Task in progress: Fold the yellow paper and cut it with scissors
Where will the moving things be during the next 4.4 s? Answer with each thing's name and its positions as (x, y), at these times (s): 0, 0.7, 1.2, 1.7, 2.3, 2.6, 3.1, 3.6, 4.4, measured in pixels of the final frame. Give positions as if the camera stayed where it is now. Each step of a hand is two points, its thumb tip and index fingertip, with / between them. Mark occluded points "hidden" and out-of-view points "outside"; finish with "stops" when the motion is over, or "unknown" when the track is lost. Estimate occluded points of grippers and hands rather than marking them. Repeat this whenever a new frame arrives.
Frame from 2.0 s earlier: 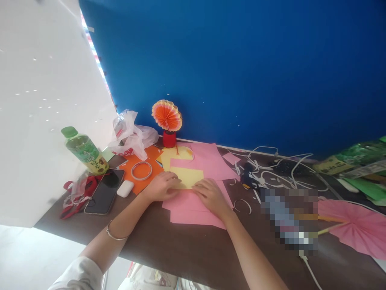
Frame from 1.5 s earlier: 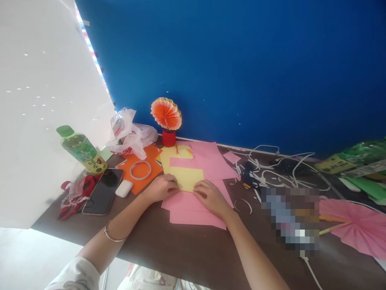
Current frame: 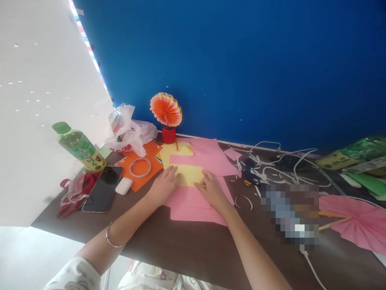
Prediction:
yellow paper sheet: (188, 175) (187, 175) (186, 175) (183, 173) (184, 172) (184, 172) (185, 175) (186, 179) (178, 169)
left hand: (174, 181)/(179, 177) (191, 203)/(188, 181) (192, 206)/(189, 182) (189, 200)/(185, 178) (177, 182)/(177, 183) (179, 183)/(177, 183) (180, 186)/(185, 184) (183, 189)/(190, 188) (170, 172)/(175, 171)
right hand: (195, 183)/(203, 189) (197, 182)/(200, 176) (199, 182)/(196, 182) (197, 187)/(191, 187) (198, 185)/(194, 189) (197, 185)/(191, 186) (194, 186)/(192, 190) (191, 191)/(193, 197) (210, 184)/(211, 192)

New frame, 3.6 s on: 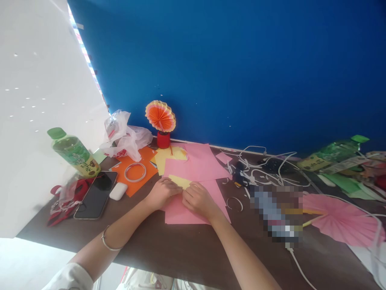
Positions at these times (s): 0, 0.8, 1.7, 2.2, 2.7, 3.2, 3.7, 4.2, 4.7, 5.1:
yellow paper sheet: (180, 182) (172, 173) (180, 181) (185, 177) (179, 178) (180, 180) (179, 178) (181, 178) stops
left hand: (177, 192)/(184, 191) (165, 176)/(170, 175) (173, 188)/(171, 191) (168, 189)/(168, 192) (159, 173)/(164, 171) (170, 188)/(170, 187) (170, 185)/(173, 184) (173, 184)/(176, 184) (173, 188)/(177, 188) (173, 192)/(171, 195)
right hand: (185, 194)/(187, 200) (202, 186)/(204, 194) (189, 189)/(185, 189) (201, 183)/(196, 183) (191, 190)/(188, 191) (188, 189)/(190, 191) (189, 189)/(186, 191) (192, 188)/(186, 187) (188, 192)/(181, 191) (188, 192)/(183, 193)

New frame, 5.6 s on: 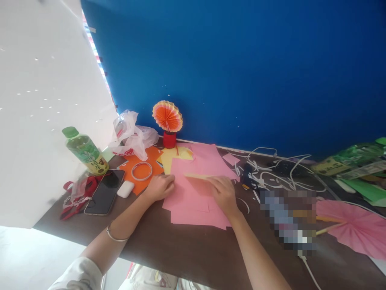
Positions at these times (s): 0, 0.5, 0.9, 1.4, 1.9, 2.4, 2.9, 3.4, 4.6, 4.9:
yellow paper sheet: (199, 177) (188, 181) (188, 180) (185, 172) (187, 180) (188, 182) (188, 183) (188, 182) (193, 180) (188, 188)
left hand: (170, 182)/(171, 186) (182, 189)/(186, 187) (176, 183)/(182, 181) (173, 179)/(180, 177) (180, 194)/(184, 189) (178, 195)/(182, 197) (179, 196)/(181, 196) (179, 196)/(182, 195) (179, 189)/(183, 180) (182, 185)/(182, 171)
right hand: (213, 183)/(203, 181) (193, 192)/(188, 192) (201, 189)/(200, 195) (213, 182)/(210, 183) (194, 191)/(195, 192) (193, 193)/(195, 199) (193, 195)/(194, 196) (193, 196)/(193, 197) (217, 181)/(209, 180) (213, 181)/(208, 181)

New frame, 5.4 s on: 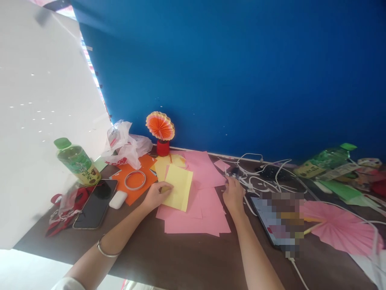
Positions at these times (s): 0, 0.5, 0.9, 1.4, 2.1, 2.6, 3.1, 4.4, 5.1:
yellow paper sheet: (178, 188) (178, 188) (179, 188) (177, 188) (173, 179) (166, 171) (162, 168) (166, 170) (165, 170)
black-handled scissors: hidden (238, 184) (236, 184) (238, 185) (233, 172) (199, 181) hidden (190, 190) (190, 190)
left hand: (171, 190)/(174, 189) (171, 190)/(173, 190) (171, 190)/(174, 190) (170, 190)/(174, 190) (168, 185)/(170, 179) (165, 181)/(162, 172) (163, 180)/(158, 169) (166, 183)/(161, 171) (167, 184)/(161, 171)
right hand: (229, 186)/(226, 176) (236, 185)/(240, 187) (232, 185)/(236, 191) (241, 190)/(240, 194) (235, 178)/(235, 181) (196, 190)/(199, 192) unknown

